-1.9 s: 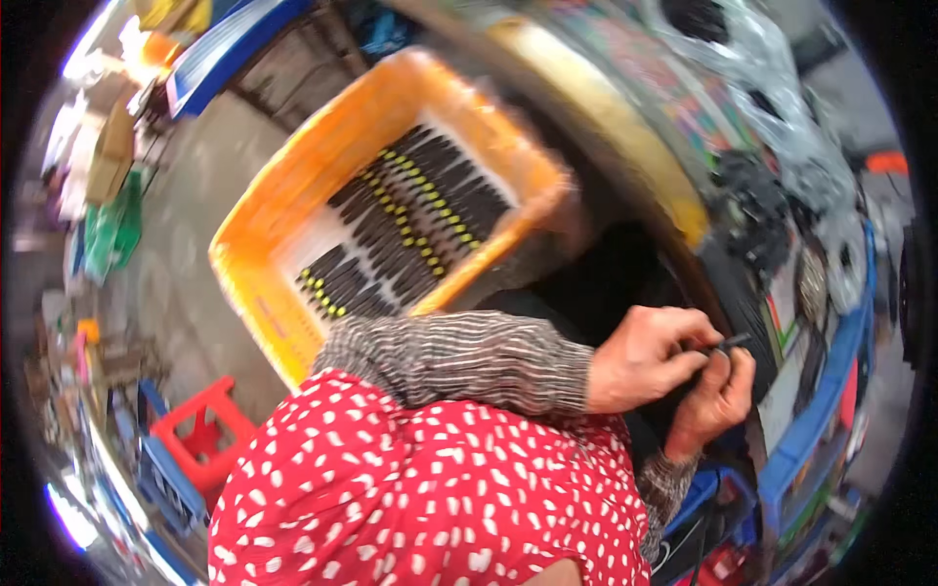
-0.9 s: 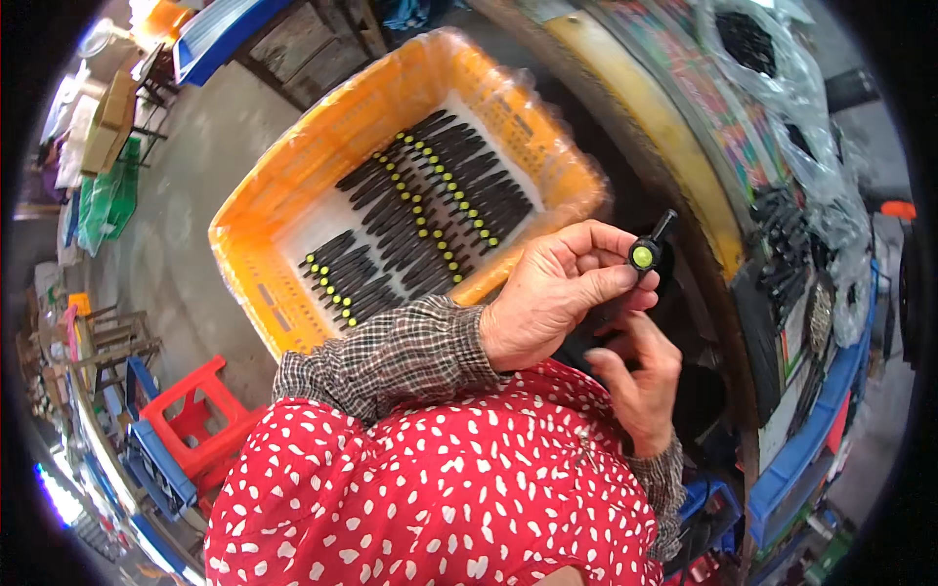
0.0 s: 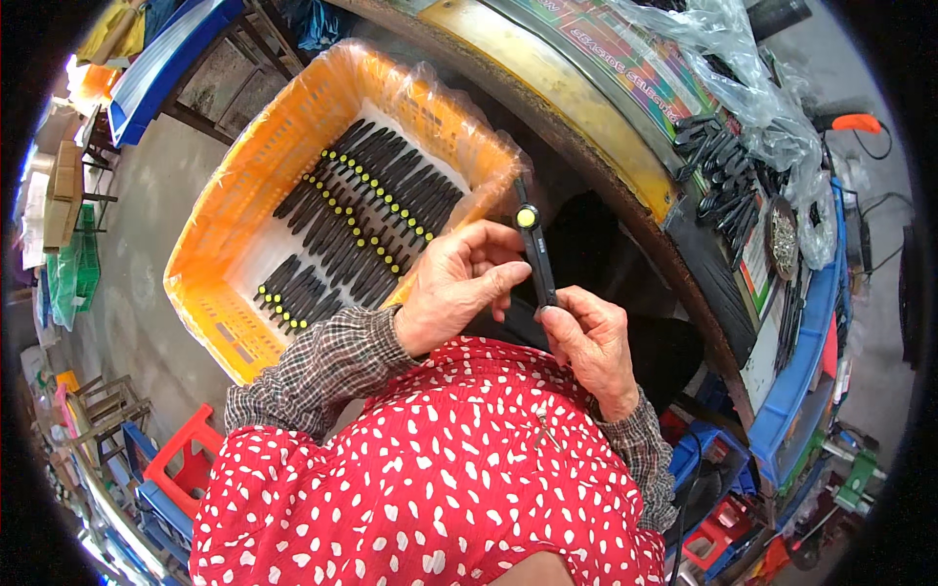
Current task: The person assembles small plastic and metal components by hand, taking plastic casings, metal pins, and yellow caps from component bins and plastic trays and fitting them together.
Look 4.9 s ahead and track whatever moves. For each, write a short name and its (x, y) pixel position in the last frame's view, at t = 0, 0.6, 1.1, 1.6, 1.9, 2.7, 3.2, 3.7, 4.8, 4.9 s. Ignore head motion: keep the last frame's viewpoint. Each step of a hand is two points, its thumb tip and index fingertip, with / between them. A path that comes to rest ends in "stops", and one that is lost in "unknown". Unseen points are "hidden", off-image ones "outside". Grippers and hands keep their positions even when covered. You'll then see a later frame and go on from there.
black drawing compass with yellow cap: (533, 245) (541, 251) (542, 257) (543, 251) (549, 261) (522, 265) (413, 233) (273, 261) (278, 274) (278, 274)
left hand: (520, 265)/(517, 247) (551, 286)/(558, 273) (547, 294)/(551, 283) (548, 289)/(560, 271) (545, 305)/(564, 285) (502, 309)/(526, 282) (391, 244)/(395, 227) (264, 268)/(262, 260) (263, 268)/(260, 267) (275, 248)/(270, 246)
right hand: (546, 314)/(539, 314) (553, 313)/(550, 315) (564, 313)/(561, 317) (565, 315)/(557, 318) (558, 323)/(550, 330) (538, 334)/(546, 340) (548, 291)/(540, 302) (549, 290)/(544, 300) (577, 304)/(575, 306) (599, 307)/(597, 307)

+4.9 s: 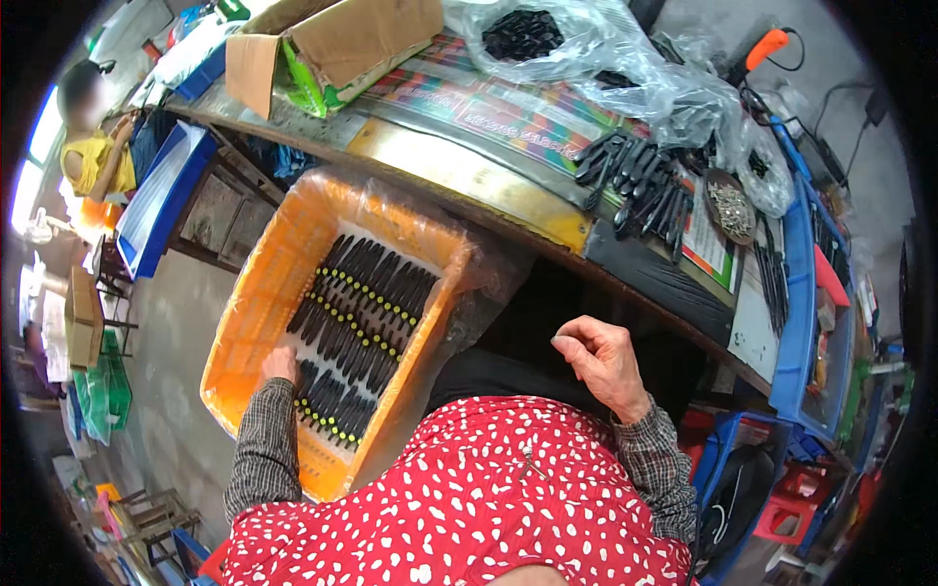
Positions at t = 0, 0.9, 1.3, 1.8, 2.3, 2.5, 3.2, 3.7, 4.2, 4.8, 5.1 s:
black compass leg with round head: hidden hidden hidden (571, 167) (597, 166) (605, 173) (569, 163) (502, 77) (560, 69) (597, 82) (600, 82)
slim black compass leg: hidden hidden hidden hidden hidden hidden (764, 284) (744, 280) (749, 271) (738, 275) (738, 272)
left hand: (294, 359)/(290, 359) (603, 181)/(589, 166) (593, 172)/(583, 160) (586, 159)/(578, 151) (592, 174)/(593, 177) (599, 180)/(604, 179) (578, 165)/(580, 158) (513, 94)/(508, 93) (568, 73)/(560, 65) (598, 84)/(581, 76) (588, 75)/(578, 70)
right hand: (559, 343)/(560, 343) (622, 340)/(624, 336) (625, 340)/(630, 336) (741, 298)/(744, 298) (755, 285)/(765, 288) (756, 285)/(767, 292) (758, 287)/(766, 287) (743, 276)/(748, 263) (744, 270)/(742, 265) (735, 277)/(732, 269) (735, 274)/(734, 265)

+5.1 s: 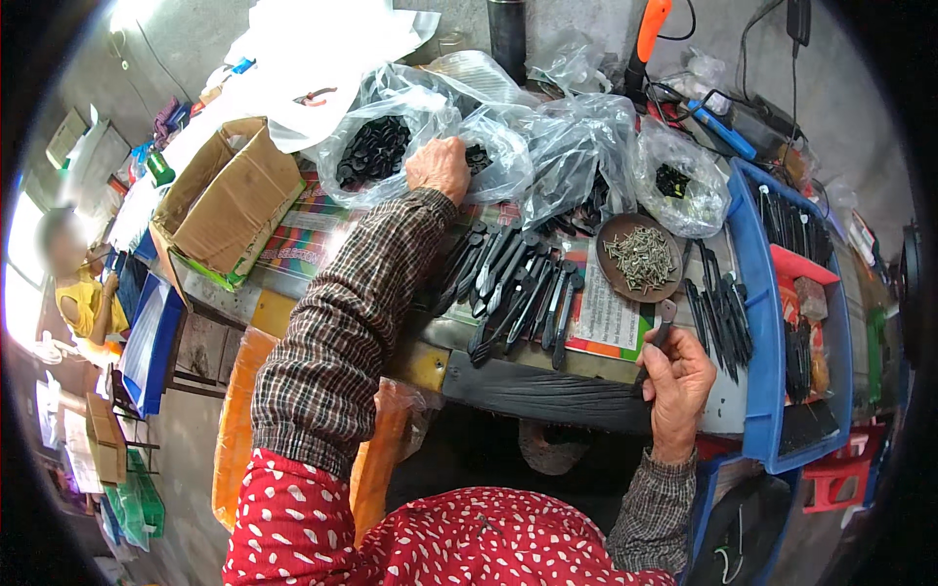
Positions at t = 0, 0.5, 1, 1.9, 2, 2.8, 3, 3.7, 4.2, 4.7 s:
black compass leg with round head: (466, 167) (457, 174) (456, 339) (449, 443) (448, 445) (457, 440) (455, 436) (454, 431) (447, 439) (470, 472)
slim black compass leg: (655, 343) (658, 344) (638, 396) (509, 480) (508, 481) (501, 482) (499, 478) (492, 481) stops
small black hinge insert with pin: hidden hidden hidden (491, 461) (490, 462) (494, 459) (491, 456) (486, 451) (487, 445) (489, 440)
left hand: (460, 160)/(451, 158) (461, 181)/(452, 171) (487, 354)/(493, 335) (475, 459)/(483, 453) (476, 461)/(484, 453) (487, 460)/(493, 443) (484, 454)/(488, 439) (476, 447)/(485, 439) (446, 450)/(454, 444) (468, 474)/(473, 465)
right hand: (649, 348)/(650, 334) (651, 349)/(651, 337) (624, 400)/(627, 391) (502, 490)/(503, 470) (501, 491)/(501, 471) (492, 492)/(492, 472) (492, 487)/(492, 468) (484, 483)/(482, 471) (486, 481)/(485, 458) (482, 485)/(486, 448)

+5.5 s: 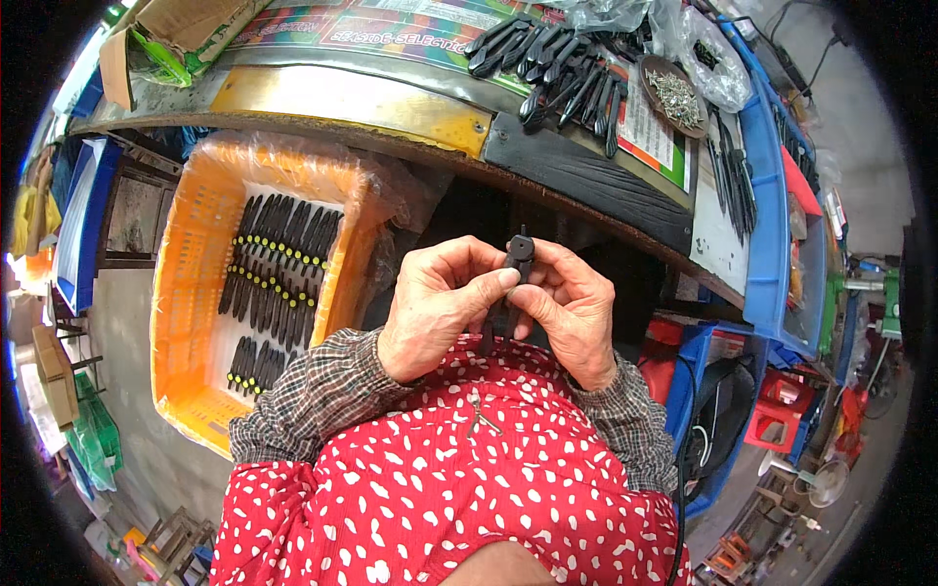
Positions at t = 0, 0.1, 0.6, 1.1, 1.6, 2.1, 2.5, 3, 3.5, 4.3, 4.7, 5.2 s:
black compass leg with round head: (503, 290) (503, 291) (503, 289) (500, 291) (501, 292) (504, 287) (507, 284) (515, 280) (513, 277) (510, 236) (498, 217) (458, 169)
small black hinge insert with pin: (523, 231) (522, 233) (519, 230) (516, 230) (518, 240) (524, 249) hidden hidden hidden hidden hidden (475, 151)
left hand: (508, 275)/(509, 273) (508, 277)/(507, 275) (508, 276)/(504, 274) (508, 274)/(510, 273) (511, 277)/(512, 275) (513, 287)/(512, 282) (509, 291)/(505, 288) (517, 287)/(514, 284) (518, 285)/(515, 282) (515, 247)/(516, 252) (502, 225)/(507, 230) (455, 179)/(460, 180)
right hand: (514, 292)/(517, 243) (513, 293)/(517, 243) (514, 287)/(512, 242) (521, 277)/(510, 244) (523, 261)/(512, 250) (524, 258)/(515, 264) (523, 254)/(516, 259) (527, 255)/(525, 264) (527, 259)/(530, 263) (522, 225)/(528, 231) (511, 202)/(516, 208) (495, 98)/(498, 97)

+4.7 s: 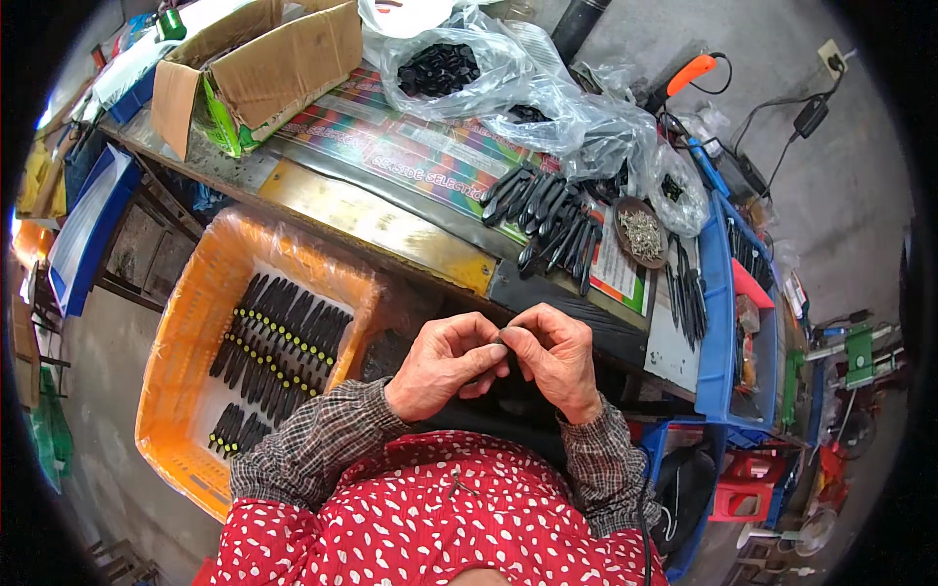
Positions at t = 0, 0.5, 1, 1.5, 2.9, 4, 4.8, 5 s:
black compass leg with round head: (497, 341) (471, 303) (416, 283) (389, 279) (462, 328) (516, 375) (501, 389) (508, 391)
small black hinge insert with pin: hidden (486, 290) (430, 265) (401, 262) (480, 311) (533, 364) hidden hidden
black round compass head with stem: hidden hidden hidden hidden (528, 301) (546, 360) (542, 375) (536, 382)
left hand: (500, 349)/(503, 352) (469, 311)/(471, 312) (413, 288)/(416, 288) (388, 283)/(391, 286) (460, 333)/(465, 335) (513, 378)/(514, 382) (513, 394)/(515, 381) (509, 399)/(513, 382)
right hand: (508, 331)/(510, 335) (507, 255)/(508, 252) (472, 95)/(473, 90) (454, 82)/(445, 69) (527, 310)/(521, 282) (556, 351)/(545, 341) (546, 376)/(536, 366) (542, 384)/(535, 372)

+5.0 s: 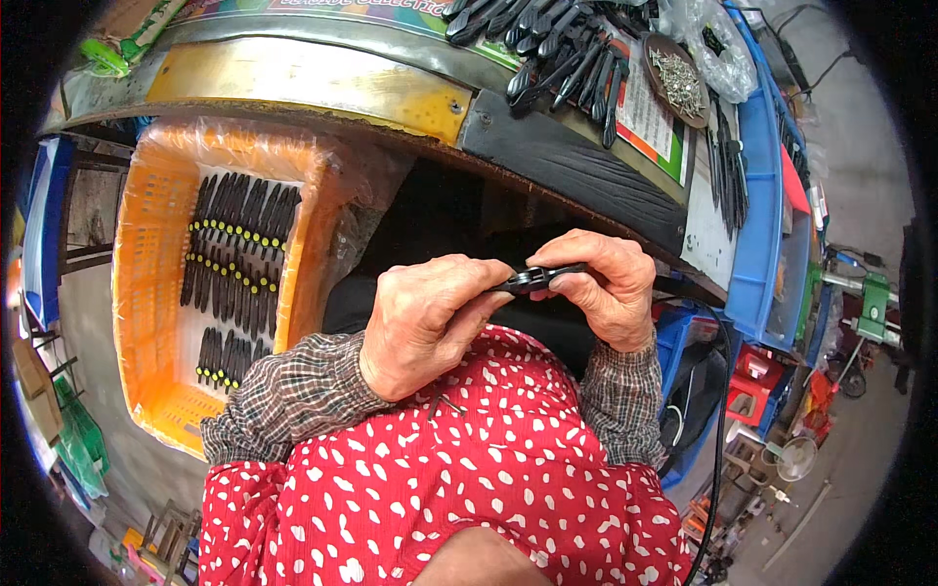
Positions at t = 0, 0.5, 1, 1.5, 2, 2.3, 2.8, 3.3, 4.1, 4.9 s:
black compass leg with round head: (498, 289) (501, 287) (493, 287) (497, 297) (490, 297) (496, 289) (513, 267) (516, 243) (526, 240) (544, 255)
slim black compass leg: hidden hidden hidden hidden hidden (505, 309) hidden hidden hidden (559, 284)
black round compass head with stem: (539, 275) (531, 280) (530, 278) (518, 285) (509, 284) (515, 277) (538, 252) (538, 226) (546, 223) (564, 237)
tiny metal screw: hidden hidden hidden hidden hidden hidden hidden hidden (681, 116) (569, 252)
left hand: (500, 299)/(505, 275) (492, 299)/(502, 281) (498, 296)/(501, 279) (497, 302)/(499, 307) (492, 299)/(492, 307) (499, 291)/(497, 299) (517, 272)/(515, 273) (521, 246)/(517, 247) (527, 243)/(524, 245) (547, 259)/(544, 262)
right hand: (548, 280)/(538, 260) (537, 286)/(529, 267) (534, 281)/(525, 259) (526, 269)/(515, 267) (516, 269)/(506, 272) (521, 262)/(512, 263) (616, 232)/(623, 204) (684, 136)/(702, 120) (680, 121)/(688, 118) (567, 265)/(587, 254)

